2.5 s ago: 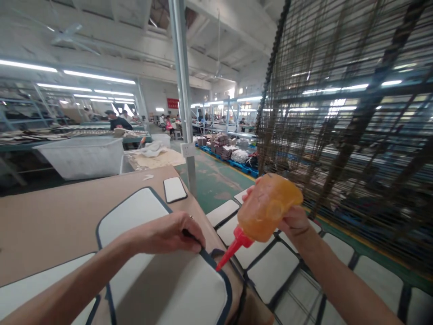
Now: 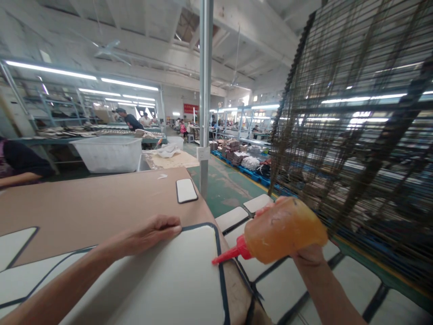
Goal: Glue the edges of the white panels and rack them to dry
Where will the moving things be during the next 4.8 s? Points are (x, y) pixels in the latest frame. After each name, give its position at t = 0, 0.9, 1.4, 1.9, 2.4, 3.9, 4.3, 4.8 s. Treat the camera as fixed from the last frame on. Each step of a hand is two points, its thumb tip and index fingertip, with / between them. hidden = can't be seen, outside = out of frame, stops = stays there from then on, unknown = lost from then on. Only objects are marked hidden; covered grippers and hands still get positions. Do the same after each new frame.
amber glue bottle with red nozzle: (279, 232) (276, 242) (277, 246) (273, 240) (266, 225) (244, 227) (242, 232) (243, 239)
long white panel with dark edging: hidden (139, 292) (134, 290) (147, 273) (164, 259) (159, 273) stops
right hand: (308, 228)/(285, 201) (305, 247)/(279, 208) (309, 240)/(278, 213) (290, 249)/(281, 213) (276, 234)/(282, 206) (256, 230)/(261, 212) (254, 231)/(254, 216) (255, 241)/(250, 223)

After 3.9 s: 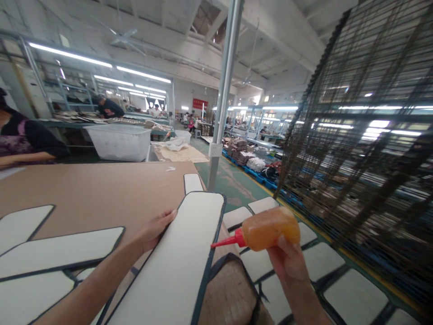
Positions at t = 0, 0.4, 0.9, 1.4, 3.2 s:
amber glue bottle with red nozzle: (266, 229) (263, 234) (265, 241) (266, 250) (260, 237)
long white panel with dark edging: (175, 264) (174, 263) (174, 264) (175, 257) (178, 234)
left hand: (183, 214)/(182, 218) (182, 210)/(180, 214) (183, 204)/(183, 206) (182, 199)/(181, 201) (159, 195)/(162, 195)
right hand: (280, 234)/(284, 216) (278, 235)/(276, 219) (279, 244)/(271, 225) (280, 254)/(269, 229) (272, 241)/(274, 227)

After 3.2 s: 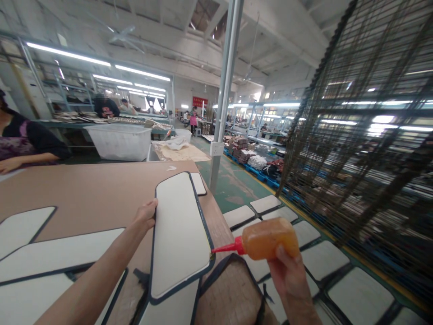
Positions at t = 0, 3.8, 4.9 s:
amber glue bottle with red nozzle: (266, 239) (294, 222) (298, 232)
long white panel with dark edging: (180, 235) (184, 242) (169, 254)
left hand: (160, 195)/(163, 196) (196, 214)/(203, 209) (188, 219)/(199, 213)
right hand: (279, 244)/(280, 229) (310, 224)/(303, 215) (316, 238)/(301, 207)

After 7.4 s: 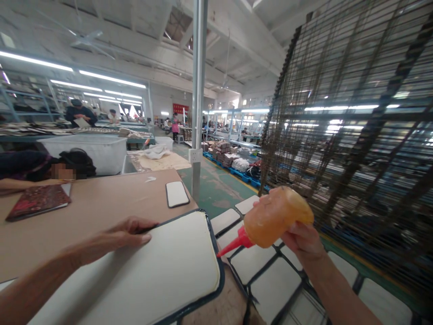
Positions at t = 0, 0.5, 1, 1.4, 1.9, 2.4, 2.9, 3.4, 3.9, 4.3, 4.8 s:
amber glue bottle with red nozzle: (273, 218) (270, 219) (276, 231) (278, 217) (271, 196) (266, 198) (264, 208) (264, 221) (261, 230) (260, 236) (259, 229)
long white panel with dark edging: (142, 275) (136, 281) (132, 275) (162, 253) (188, 242) (188, 240) (185, 243) (182, 250) (176, 252) (175, 248) (176, 241)
left hand: (156, 237)/(172, 229) (155, 240)/(171, 232) (154, 238)/(167, 231) (161, 226)/(166, 221) (173, 229)/(169, 225) (174, 228)/(169, 221) (180, 223)/(174, 218) (180, 216)/(176, 213) (176, 210)/(173, 210) (173, 207)/(172, 207) (170, 206)/(168, 204)
right hand: (288, 220)/(277, 190) (284, 221)/(273, 188) (291, 235)/(280, 202) (293, 222)/(286, 203) (281, 198)/(284, 189) (276, 199)/(280, 192) (276, 211)/(277, 199) (277, 224)/(275, 207) (274, 233)/(271, 212) (273, 239)/(267, 213) (269, 232)/(263, 209)

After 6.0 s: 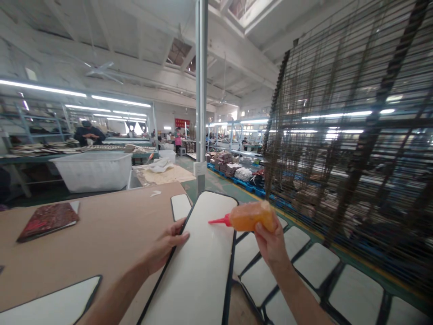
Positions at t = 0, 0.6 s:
amber glue bottle with red nozzle: (250, 217) (239, 227)
right hand: (256, 224)/(262, 205) (247, 233)/(253, 216)

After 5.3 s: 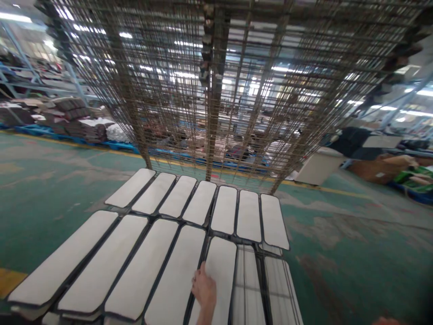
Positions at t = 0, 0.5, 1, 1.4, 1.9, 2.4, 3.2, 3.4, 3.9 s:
left hand: (207, 278)/(204, 264) outside unknown

